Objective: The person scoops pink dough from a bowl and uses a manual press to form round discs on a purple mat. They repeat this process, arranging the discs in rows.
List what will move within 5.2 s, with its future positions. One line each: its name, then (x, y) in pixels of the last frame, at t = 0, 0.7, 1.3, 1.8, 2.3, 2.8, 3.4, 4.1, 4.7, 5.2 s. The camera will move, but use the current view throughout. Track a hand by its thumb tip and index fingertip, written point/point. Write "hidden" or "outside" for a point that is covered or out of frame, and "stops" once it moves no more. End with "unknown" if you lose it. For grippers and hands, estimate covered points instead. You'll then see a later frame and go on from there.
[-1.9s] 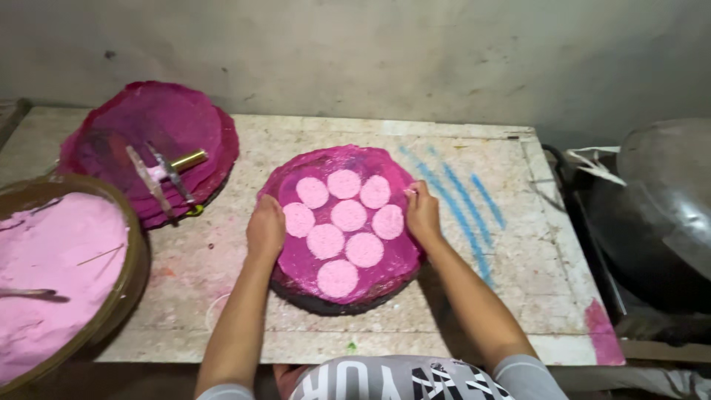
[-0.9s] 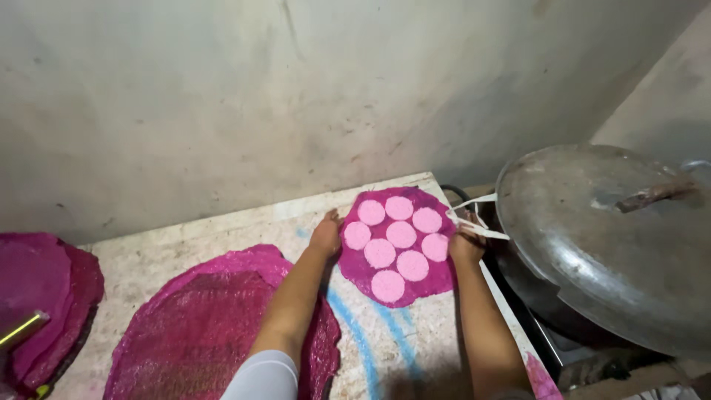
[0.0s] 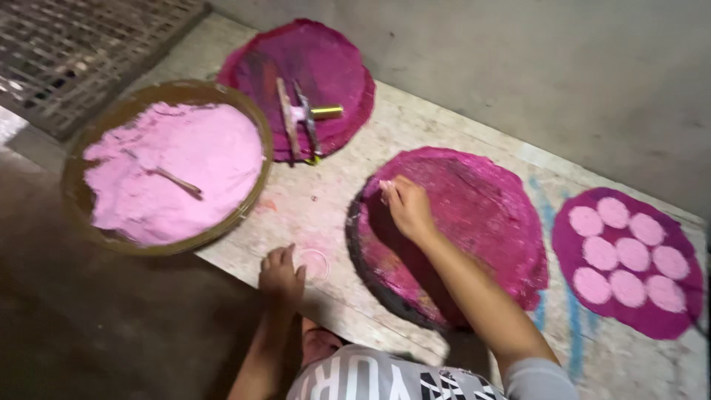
manual dough press with brass nozzle: (300, 116) (316, 92) (665, 315) outside outside outside (655, 338) (561, 263) (416, 212) (401, 213)
white plastic ring mold: (312, 264) (290, 225) (426, 254) (474, 242) (477, 262) (471, 99) (396, 141) (393, 228) stops
round magenta mesh mat: (453, 236) (453, 236) (453, 236) (453, 236) (448, 237) (532, 203) (441, 233) (441, 222) stops
left hand: (303, 268)/(292, 246) (292, 236)/(300, 232) (420, 308)/(452, 257) (477, 279)/(507, 241) (473, 286)/(503, 247) (491, 129)/(485, 93) (412, 154)/(393, 116) (387, 254)/(392, 248) (346, 157)/(366, 168) (339, 169)/(352, 181)
right hand: (386, 189)/(383, 184) (334, 148)/(342, 132) (567, 354)/(611, 328) outside outside outside (566, 366)/(602, 349) (524, 323)/(509, 297) (457, 218)/(461, 262) (430, 218)/(445, 248)

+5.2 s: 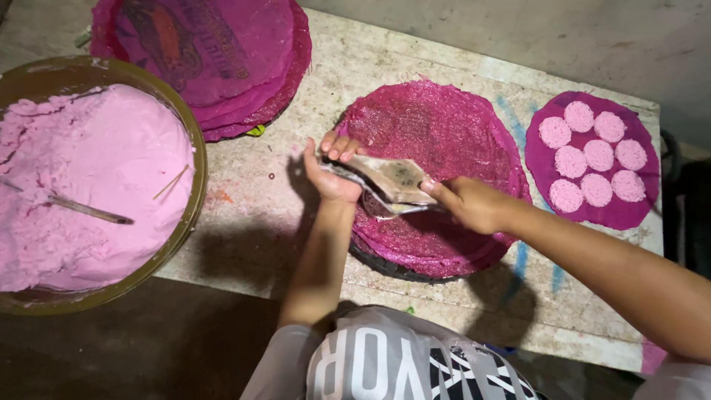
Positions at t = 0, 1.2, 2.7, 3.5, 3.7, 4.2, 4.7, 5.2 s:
manual dough press with brass nozzle: (391, 183) (401, 172) (519, 217) (527, 224) (530, 226) (545, 221) (452, 374) (356, 369)
white plastic ring mold: (378, 204) (378, 204) (390, 202) (385, 197) (385, 198) (409, 149) (408, 133) (408, 133)
left hand: (307, 140)/(325, 152) (326, 117)/(341, 130) (375, 220)/(387, 211) (384, 228)/(387, 170) (387, 225)/(388, 166) (431, 194)/(434, 113) (435, 377)/(450, 326) (306, 343)/(312, 330)
right hand: (426, 185)/(443, 210) (435, 175)/(444, 192) (533, 261)/(492, 258) (535, 268)/(495, 261) (537, 270)/(496, 264) (547, 277)/(507, 256) (512, 388)/(515, 321) outside/(456, 370)

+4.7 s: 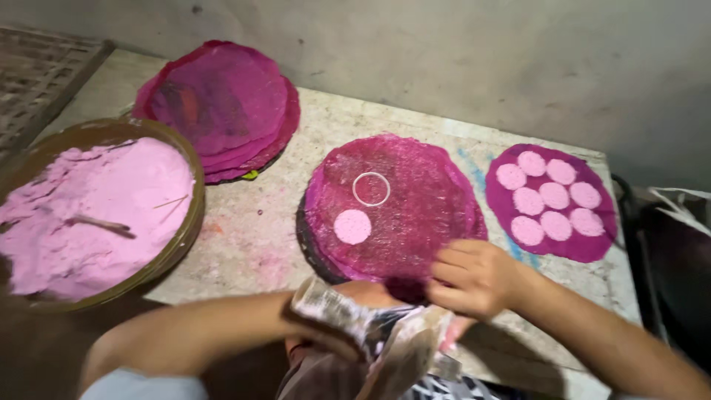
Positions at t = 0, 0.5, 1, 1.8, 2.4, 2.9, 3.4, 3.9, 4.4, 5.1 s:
manual dough press with brass nozzle: (389, 339) (308, 340) (82, 260) outside outside outside (67, 217) (48, 216) (26, 215) (31, 217)
wooden-handled metal spatula: (89, 221) (89, 221) (79, 201) (65, 169) (113, 167) (73, 175) (56, 183) (36, 180) (39, 186) outside
left hand: (376, 343)/(389, 301) (269, 328)/(277, 323) (126, 295)/(152, 299) outside outside (6, 221)/outside (60, 211)/(77, 199) (73, 216)/(50, 187) (56, 214)/(19, 182) (68, 214)/(58, 199)
right hand: (437, 343)/(437, 288) (377, 340)/(389, 331) (124, 140)/(98, 130) (125, 164)/(121, 153) (158, 171)/(138, 169) (140, 169)/(125, 168) (103, 207)/(70, 197) (83, 200)/(55, 186) (101, 197)/(75, 186) (87, 177)/(43, 167)

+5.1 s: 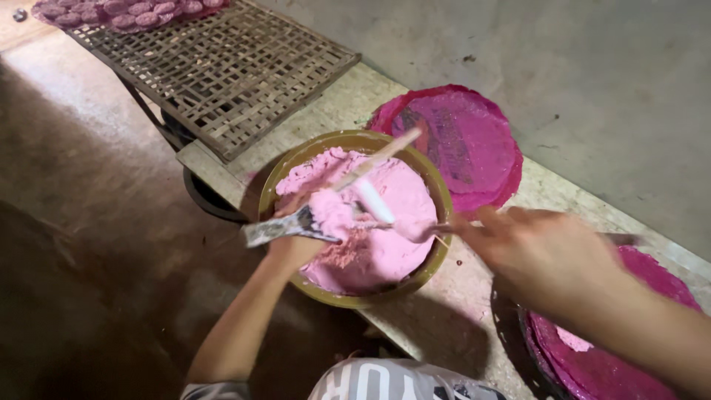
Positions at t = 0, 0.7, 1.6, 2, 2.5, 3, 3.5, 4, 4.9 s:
manual dough press with brass nozzle: (324, 211) (333, 200) (324, 168) (330, 165) (452, 251) outside outside outside outside
white plastic ring mold: (603, 299) (603, 299) (603, 299) (603, 299) (603, 299) (603, 299) (603, 299) (603, 299) (597, 338)
round magenta mesh mat: (617, 328) (617, 328) (617, 328) (617, 328) (617, 328) (617, 328) (617, 328) (622, 340) (660, 335)
wooden-handled metal spatula: (467, 230) (471, 213) (380, 248) (387, 229) (369, 240) (351, 251) stops
left hand: (352, 222)/(344, 203) (342, 207)/(339, 166) (341, 185)/(331, 157) (339, 171)/(313, 136) (425, 289)/(436, 287) outside outside (551, 305)/(537, 269) (561, 361)/(583, 346)
right hand: (473, 248)/(430, 217) (500, 230)/(460, 208) (413, 268)/(396, 237) (411, 257)/(397, 228) (567, 264)/(545, 191) outside outside outside outside

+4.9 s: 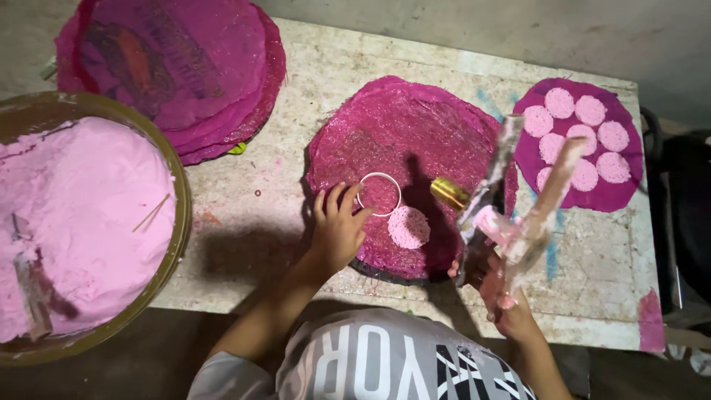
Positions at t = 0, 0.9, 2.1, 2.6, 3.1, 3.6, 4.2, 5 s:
manual dough press with brass nozzle: (505, 224) (383, 167) (386, 160) (377, 159) (509, 189) (523, 198) (381, 142) (362, 119)
white plastic ring mold: (379, 194) (370, 190) (370, 190) (370, 190) (372, 194) (346, 151) stops
left hand: (363, 230)/(374, 207) (301, 113)/(315, 117) (316, 103)/(329, 109) (329, 109)/(345, 107) (371, 223)/(373, 163) (350, 181)/(343, 121) (306, 78)/(323, 81) (293, 69)/(301, 81)
right hand: (508, 299)/(477, 244) (429, 174)/(429, 218) (423, 169)/(432, 202) (428, 185)/(412, 200) (527, 239)/(481, 207) (538, 253)/(500, 221) (421, 140)/(418, 181) (393, 122)/(407, 142)

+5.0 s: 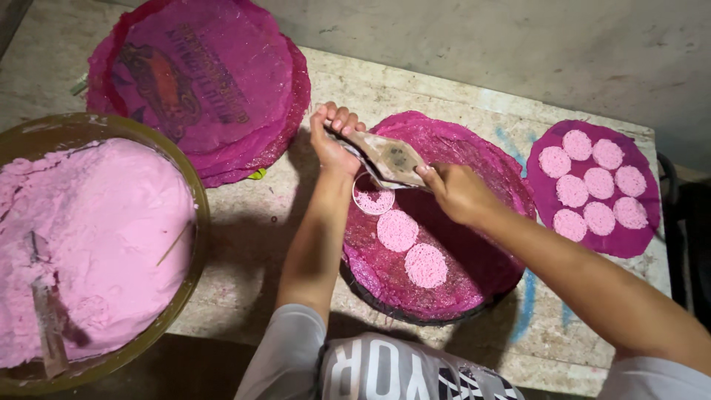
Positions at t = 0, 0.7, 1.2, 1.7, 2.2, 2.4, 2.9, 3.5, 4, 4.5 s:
manual dough press with brass nozzle: (389, 161) (391, 163) (400, 163) (451, 160) (507, 207) (536, 207) outside (236, 328) outside outside
white plastic ring mold: (373, 193) (373, 193) (373, 193) (372, 196) (384, 179) (414, 170) (396, 163) stops
wooden-handled metal spatula: (47, 313) (47, 313) (47, 313) (47, 313) (47, 313) (47, 313) (47, 313) (47, 313) (47, 313) (65, 226)
left hand: (323, 108)/(330, 120) (332, 102)/(336, 114) (343, 124)/(351, 130) (364, 208)/(353, 155) (387, 207)/(382, 134) (440, 209)/(450, 142) outside (237, 317)/(249, 304) outside outside
right hand: (422, 168)/(433, 186) (426, 167)/(438, 196) (435, 171)/(436, 202) (480, 190)/(453, 212) (531, 251)/(486, 247) (543, 261)/(507, 253) outside/(491, 383) (376, 391)/(369, 357) (27, 260)/(39, 228) (109, 219)/(108, 209)

